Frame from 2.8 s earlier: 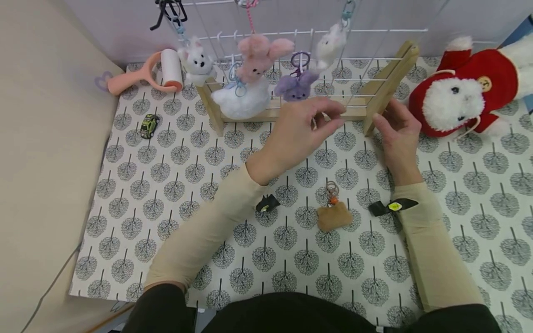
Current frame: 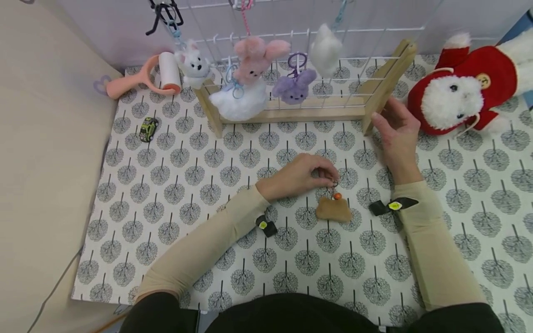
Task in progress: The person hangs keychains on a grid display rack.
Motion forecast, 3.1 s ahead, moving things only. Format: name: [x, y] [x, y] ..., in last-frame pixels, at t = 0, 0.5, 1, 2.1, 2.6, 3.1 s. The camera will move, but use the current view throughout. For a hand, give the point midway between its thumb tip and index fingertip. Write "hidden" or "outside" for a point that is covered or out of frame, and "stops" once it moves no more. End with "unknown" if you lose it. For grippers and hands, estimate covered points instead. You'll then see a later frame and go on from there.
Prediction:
brown capybara plush keychain: [334, 209] [333, 204] [355, 155] [401, 92] hidden hidden
left hand: [335, 183] [340, 174] [362, 141] [420, 49] unknown

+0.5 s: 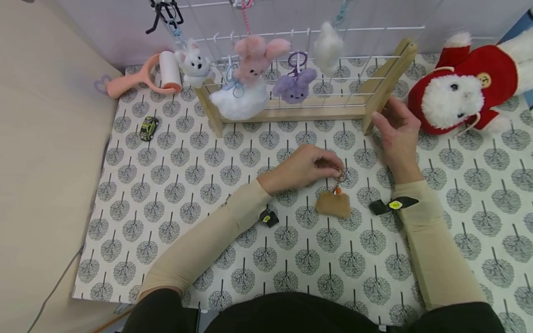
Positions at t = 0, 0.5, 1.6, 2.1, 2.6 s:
brown capybara plush keychain: [333, 203] [355, 154] [401, 91] hidden hidden
left hand: [341, 173] [362, 140] [421, 48] unknown

